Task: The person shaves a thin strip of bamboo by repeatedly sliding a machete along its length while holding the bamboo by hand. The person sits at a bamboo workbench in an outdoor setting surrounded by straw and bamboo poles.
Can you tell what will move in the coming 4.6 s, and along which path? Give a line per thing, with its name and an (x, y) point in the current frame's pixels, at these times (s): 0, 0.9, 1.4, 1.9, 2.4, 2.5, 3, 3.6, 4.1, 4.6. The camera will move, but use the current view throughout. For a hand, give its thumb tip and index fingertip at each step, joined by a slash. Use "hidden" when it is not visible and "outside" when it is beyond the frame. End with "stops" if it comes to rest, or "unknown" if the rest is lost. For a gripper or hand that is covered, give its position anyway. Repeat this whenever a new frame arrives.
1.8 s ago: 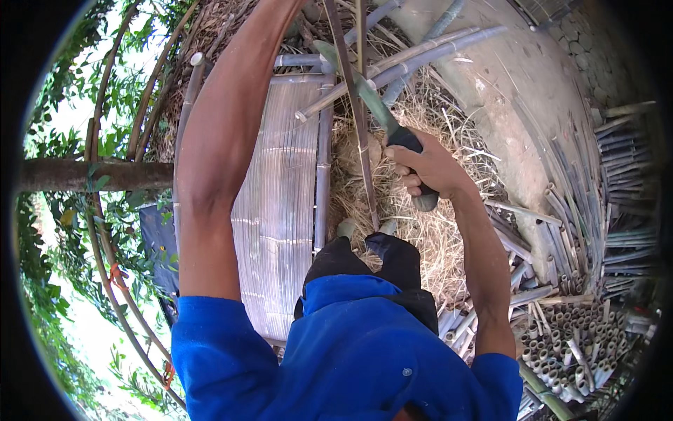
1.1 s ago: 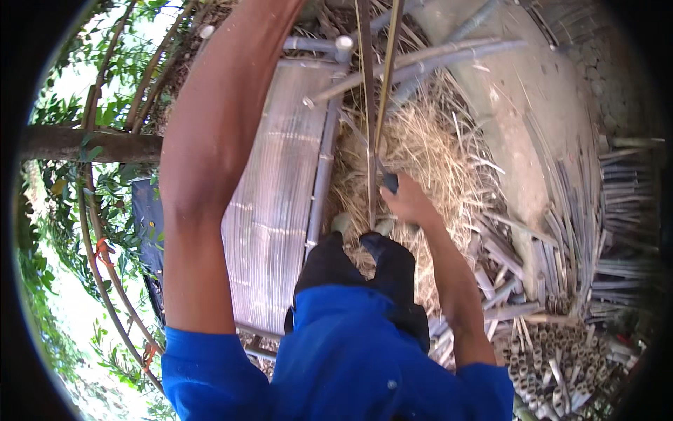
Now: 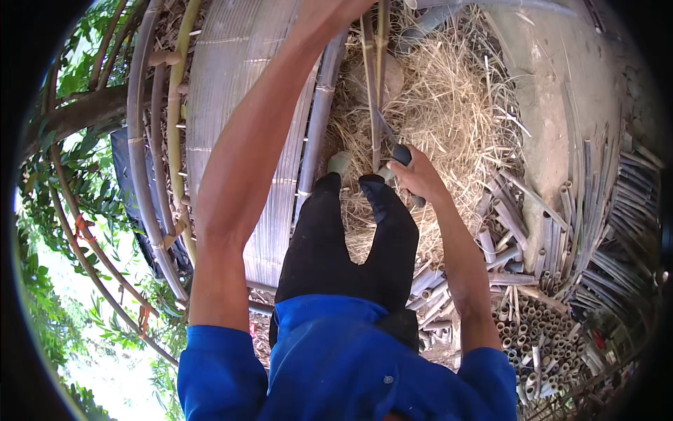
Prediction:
machete with black handle: (391, 139) (390, 143) (396, 128) (387, 172) (391, 189) (391, 185) (389, 185) (441, 185) (463, 142) (491, 169)
long bamboo strip: (369, 58) (368, 86) (381, 92) (400, 101) (433, 113) (434, 105) (456, 116) (538, 98) (451, 12) (409, 1)
thin bamboo offcut strip: (383, 42) (389, 84) (405, 77) (408, 104) (421, 112) (416, 109) (432, 120) (503, 114) stops
left hand: outside (400, 23)/(391, 30) (425, 36)/(414, 37) (447, 52)/(438, 50) (488, 69)/(477, 63) (491, 67)/(480, 61) (519, 87)/(515, 84) (564, 91)/(551, 106) unknown
right hand: (394, 165)/(403, 153) (391, 165)/(395, 154) (395, 160)/(398, 146) (387, 188)/(389, 190) (389, 202)/(392, 207) (397, 197)/(400, 197) (393, 203)/(399, 199) (429, 188)/(431, 190) (432, 179)/(448, 177) (453, 177)/(468, 179)

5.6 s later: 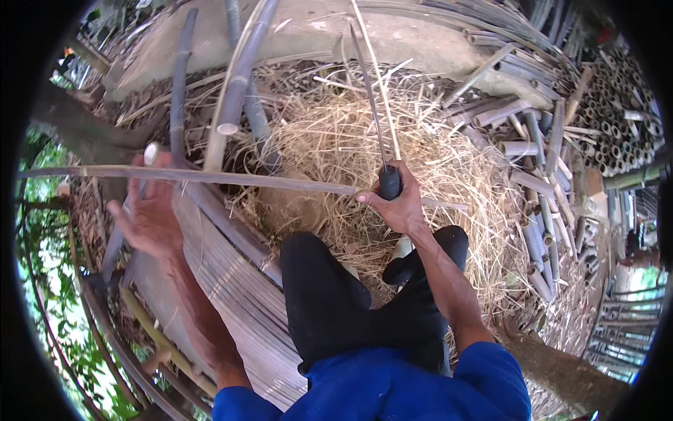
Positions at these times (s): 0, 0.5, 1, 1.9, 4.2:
machete with black handle: (374, 116) (374, 161) (355, 250) (373, 299) (372, 251)
long bamboo strip: (226, 178) (226, 257) (229, 326) outside hidden
left hand: (115, 197)/(148, 163) (57, 279)/(76, 282) unknown
right hand: (359, 200)/(381, 177) (371, 230)/(385, 204) (385, 293)/(390, 267) (399, 334)/(398, 312) (377, 264)/(383, 249)

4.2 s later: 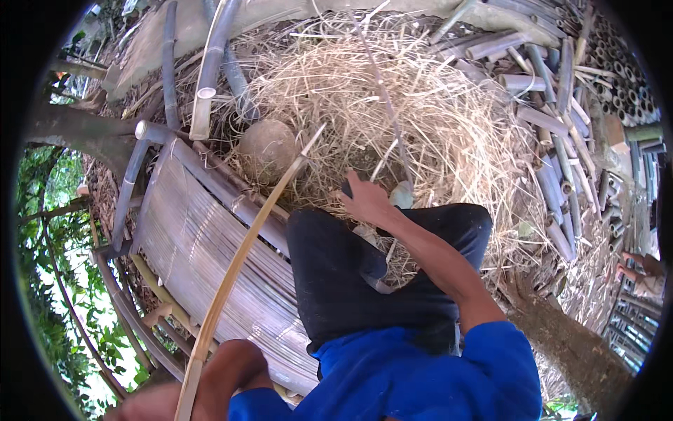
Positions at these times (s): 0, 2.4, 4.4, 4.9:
machete with black handle: (339, 181) (300, 161) (271, 162) (284, 153)
right hand: (344, 195)/(352, 178) (319, 178)/(323, 166) (281, 171)/(285, 158) (301, 168)/(306, 158)

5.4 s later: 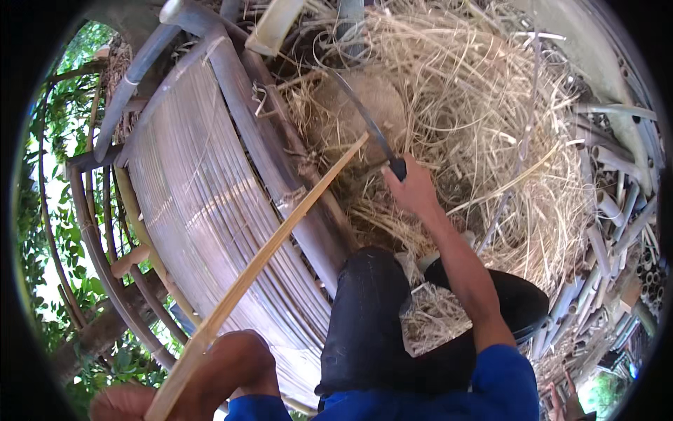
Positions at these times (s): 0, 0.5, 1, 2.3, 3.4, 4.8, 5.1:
machete with black handle: (369, 123) (377, 212) (335, 255) (360, 304) (310, 203) (509, 215) (429, 234)
long bamboo strip: (263, 258) outside outside outside (197, 334) (329, 344) (325, 351)
right hand: (388, 176)/(401, 172) (398, 262)/(412, 250) (382, 319)/(394, 303) (360, 325)/(366, 319) (366, 243)/(372, 233) (431, 246)/(452, 240) (367, 287)/(392, 272)

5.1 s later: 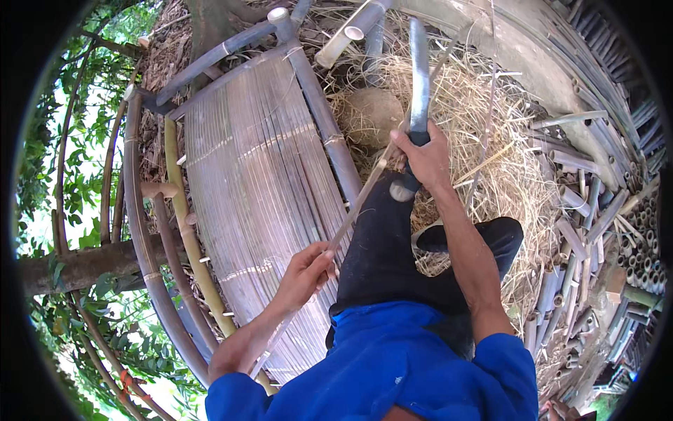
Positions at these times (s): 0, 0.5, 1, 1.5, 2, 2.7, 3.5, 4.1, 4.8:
machete with black handle: (420, 100) (435, 148) (397, 183) (389, 196) (429, 136) (469, 81) (371, 199) (442, 119) (373, 187)
long bamboo strip: (363, 198) (376, 192) (408, 164) (415, 165) (418, 157) (401, 152) (404, 146) (408, 157) (403, 139)
left hand: (327, 250)/(333, 242) (354, 221)/(362, 224) (385, 198)/(394, 194) (422, 213)/(406, 176) (393, 233)/(391, 213) (319, 299)/(321, 287) (378, 211)/(385, 206) (349, 266)/(356, 257) (368, 192)/(380, 190)
right hand: (395, 132)/(405, 134) (440, 185)/(450, 191) (416, 213)/(434, 217) (411, 225)/(439, 227) (438, 173)/(454, 176) (480, 103)/(488, 136) (402, 209)/(426, 200) (460, 144)/(478, 154) (396, 206)/(423, 195)

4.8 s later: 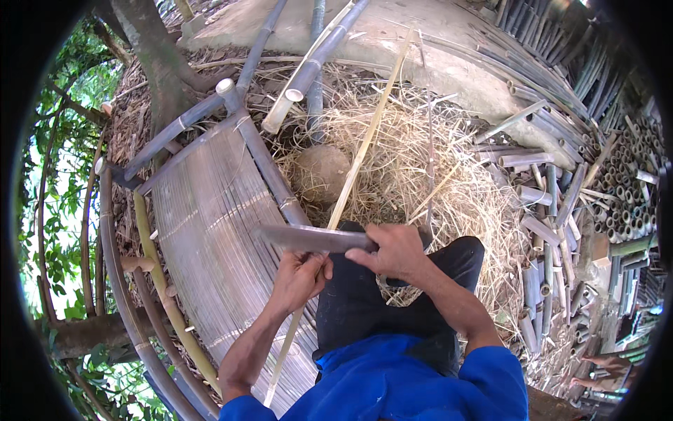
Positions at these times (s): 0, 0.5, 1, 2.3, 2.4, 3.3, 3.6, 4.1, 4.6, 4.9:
machete with black handle: (328, 241) (365, 175) (464, 100) (429, 127) (441, 112) (363, 188) (440, 122) (353, 240) (474, 97) (362, 241)
long bamboo strip: (345, 195) (352, 207) (280, 174) (343, 209) (355, 205) (368, 183) (385, 187) (376, 188) (406, 218) (381, 193)
left hand: (323, 247)/(334, 243) (314, 299)/(322, 289) (192, 312)/(199, 311) (303, 265)/(297, 245) (307, 262)/(305, 250) (347, 245)/(356, 240) (342, 294)/(345, 286) (359, 256)/(363, 246) (338, 330)/(344, 320) (368, 262)/(372, 248)
right hand: (351, 254)/(375, 239) (382, 201)/(403, 199) (460, 113)/(453, 135) (403, 147)/(406, 155) (408, 132)/(413, 144) (385, 202)/(411, 206) (448, 133)/(456, 155) (373, 253)/(398, 243) (479, 118)/(482, 141) (379, 257)/(405, 245)

